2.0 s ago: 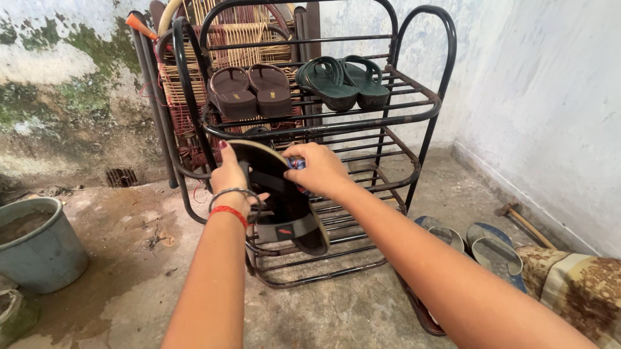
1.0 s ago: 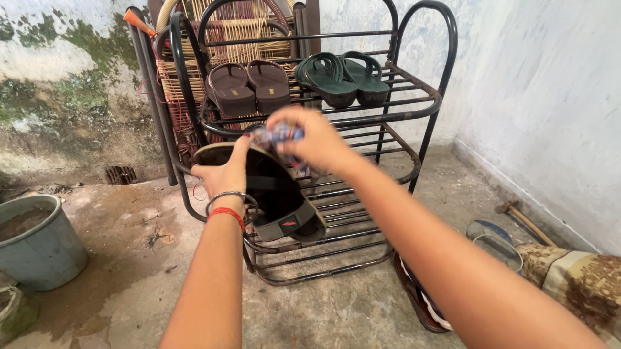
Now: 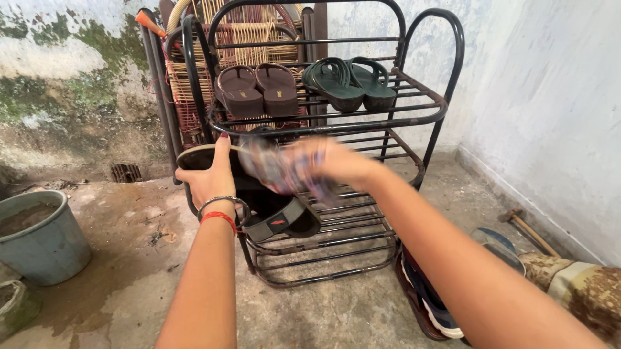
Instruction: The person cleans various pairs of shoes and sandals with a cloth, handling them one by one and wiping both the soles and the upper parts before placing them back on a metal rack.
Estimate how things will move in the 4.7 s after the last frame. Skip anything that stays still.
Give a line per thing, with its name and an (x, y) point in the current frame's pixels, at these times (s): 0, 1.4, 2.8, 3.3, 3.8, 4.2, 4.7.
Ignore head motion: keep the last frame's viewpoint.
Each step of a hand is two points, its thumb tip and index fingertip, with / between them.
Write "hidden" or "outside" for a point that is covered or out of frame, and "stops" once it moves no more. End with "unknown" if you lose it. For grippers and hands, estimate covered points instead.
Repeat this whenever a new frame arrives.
black sandal with grey straps: (257, 197) (269, 194) (252, 194) (253, 192) (252, 209) (261, 220) (268, 214)
multicoloured patterned cloth: (284, 169) (322, 201) (374, 241) (315, 204) (279, 109) (340, 216) (340, 238)
left hand: (227, 136)/(176, 171) (226, 147)/(239, 142) (196, 150)/(216, 155) (194, 152)/(212, 152) (210, 154)/(218, 152) (226, 154)/(221, 156) (243, 156)/(202, 173)
right hand: (305, 177)/(291, 161) (339, 195)/(323, 189) (358, 238)/(346, 235) (327, 207)/(311, 207) (300, 127)/(300, 113) (330, 210)/(316, 209) (336, 235)/(322, 233)

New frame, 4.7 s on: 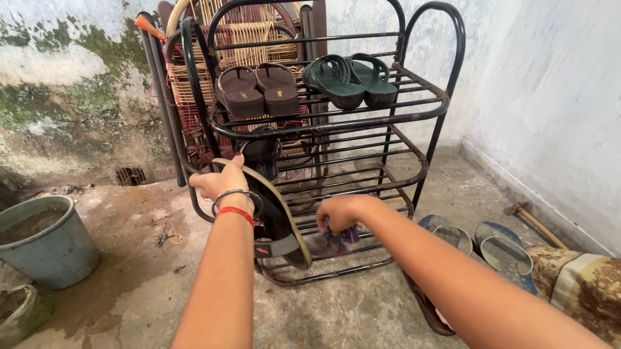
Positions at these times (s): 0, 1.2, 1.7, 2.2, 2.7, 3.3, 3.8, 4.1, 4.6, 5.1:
black sandal with grey straps: (269, 213) (293, 203) (294, 199) (283, 205) (268, 201) (264, 199) (264, 199) (261, 198) (272, 203) (272, 207)
multicoloured patterned cloth: (342, 236) (320, 175) (312, 168) (302, 156) (359, 226) (329, 200) (310, 113) (369, 230) (319, 186) (291, 116)
left hand: (242, 157)/(202, 174) (260, 165)/(251, 156) (277, 158)/(235, 169) (262, 155)/(202, 179) (233, 148)/(184, 177) (226, 149)/(179, 182) (227, 148)/(181, 177) (222, 151)/(176, 183) (236, 150)/(193, 175) (236, 165)/(227, 153)
right hand: (338, 233)/(323, 231) (307, 184)/(305, 173) (301, 178)/(297, 167) (286, 163)/(287, 154) (365, 222)/(355, 220) (330, 211)/(323, 196) (320, 115)/(320, 107) (362, 210)/(349, 214) (324, 184)/(309, 169) (306, 127)/(303, 105)

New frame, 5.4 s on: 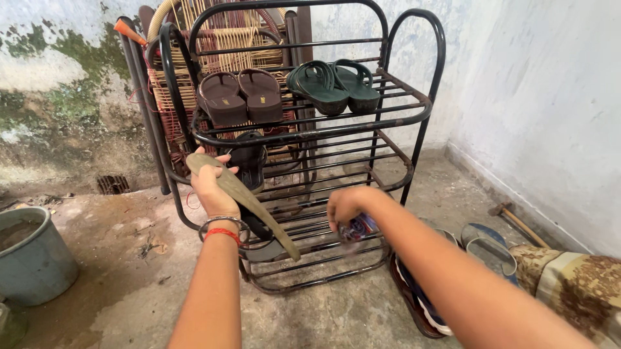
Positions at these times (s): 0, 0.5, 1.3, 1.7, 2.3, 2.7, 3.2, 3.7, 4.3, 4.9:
black sandal with grey straps: (247, 207) (265, 209) (252, 201) (259, 197) (256, 205) (255, 203) (268, 208) (282, 203) (268, 197) (264, 199)
multicoloured patterned cloth: (357, 230) (306, 206) (360, 235) (294, 112) (294, 127) (340, 205) (305, 201) (287, 175) (276, 132) (283, 154)
left hand: (212, 168)/(204, 147) (226, 156)/(236, 154) (204, 157)/(211, 154) (215, 150)/(221, 148) (211, 159)/(218, 154) (210, 158)/(216, 153) (235, 155)/(241, 155) (268, 155)/(207, 167) (246, 155)/(206, 160) (247, 159)/(191, 159)
right hand: (343, 219)/(331, 229) (308, 208)/(292, 204) (350, 230)/(339, 237) (313, 122)/(307, 106) (309, 135)/(304, 122) (333, 202)/(319, 200) (277, 199)/(275, 185) (276, 195)/(280, 173) (291, 133)/(287, 113) (295, 152)/(285, 134)

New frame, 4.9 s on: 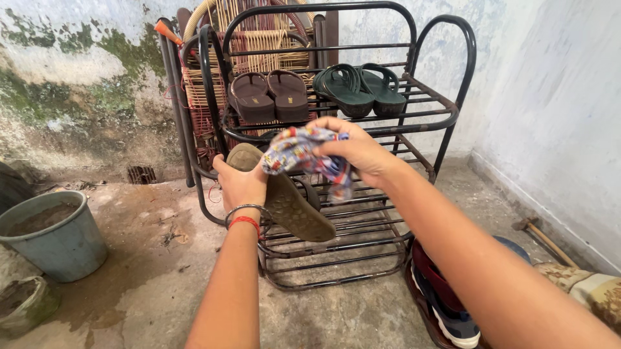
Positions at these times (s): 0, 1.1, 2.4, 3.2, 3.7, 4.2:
black sandal with grey straps: (286, 198) (273, 194) (278, 198) (277, 208) (282, 214) (284, 211)
multicoloured patterned cloth: (309, 155) (377, 223) (368, 205) (315, 195) (303, 160) (334, 86)
left hand: (273, 158)/(220, 155) (252, 152)/(218, 149) (254, 153)/(222, 149) (219, 159)/(228, 166) (237, 147)/(253, 162) (236, 146)/(248, 160)
right hand: (320, 154)/(311, 135) (365, 217)/(354, 210) (366, 203)/(362, 190) (303, 198)/(303, 182) (311, 165)/(308, 153) (331, 104)/(330, 97)

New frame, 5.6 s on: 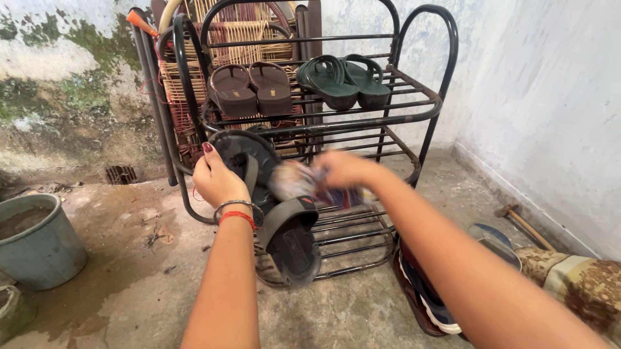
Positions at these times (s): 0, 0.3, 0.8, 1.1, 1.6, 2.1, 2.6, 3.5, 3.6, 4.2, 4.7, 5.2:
black sandal with grey straps: (271, 204) (273, 210) (266, 212) (268, 212) (270, 210) (266, 208) (276, 205) (278, 199) (278, 199) (264, 210) (254, 198) (250, 198)
multicoloured patterned cloth: (315, 184) (331, 177) (346, 193) (303, 95) (303, 112) (334, 181) (288, 167) (289, 155) (288, 156) (281, 166) (283, 125) (302, 137)
left hand: (205, 143)/(224, 161) (223, 143)/(232, 162) (221, 144)/(228, 161) (224, 143)/(231, 166) (223, 143)/(230, 163) (220, 141)/(228, 160) (221, 143)/(229, 158) (245, 127)/(268, 136) (245, 129)/(265, 135) (208, 138)/(216, 141) (196, 143)/(202, 149) (183, 147)/(191, 152)
right hand: (322, 190)/(320, 183) (324, 165)/(322, 164) (344, 182)/(338, 179) (317, 98)/(311, 92) (316, 104)/(315, 102) (338, 174)/(338, 163) (284, 197)/(287, 157) (285, 166)/(280, 151) (282, 167)/(280, 151) (290, 168)/(279, 152) (300, 128)/(292, 114) (316, 137)/(311, 126)

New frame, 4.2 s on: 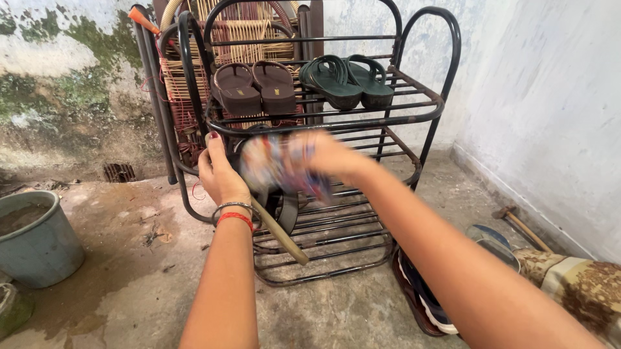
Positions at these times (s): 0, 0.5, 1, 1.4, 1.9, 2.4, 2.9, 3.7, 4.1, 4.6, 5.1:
black sandal with grey straps: (267, 208) (257, 196) (252, 196) (250, 195) (254, 193) (253, 186) (257, 189) (274, 193) (268, 190) (237, 195) (226, 195)
multicoloured patterned cloth: (284, 165) (287, 123) (305, 136) (366, 206) (367, 215) (325, 187) (322, 185) (320, 189) (317, 188) (305, 172) (355, 215)
left hand: (212, 136)/(219, 139) (200, 141)/(204, 148) (187, 145)/(194, 151) (185, 144)/(189, 148) (191, 140)/(205, 135) (192, 138)/(214, 133) (192, 137)/(218, 132) (235, 144)/(227, 153) (226, 145)/(222, 143) (186, 143)/(202, 152) (156, 149)/(179, 156)
right hand: (293, 167)/(282, 151) (305, 127)/(296, 112) (319, 137)/(315, 125) (358, 202)/(348, 199) (363, 213)/(350, 202) (328, 190)/(323, 185) (316, 198)/(312, 179) (300, 165)/(303, 163) (302, 162)/(301, 165) (291, 177)/(282, 160) (341, 208)/(333, 204)

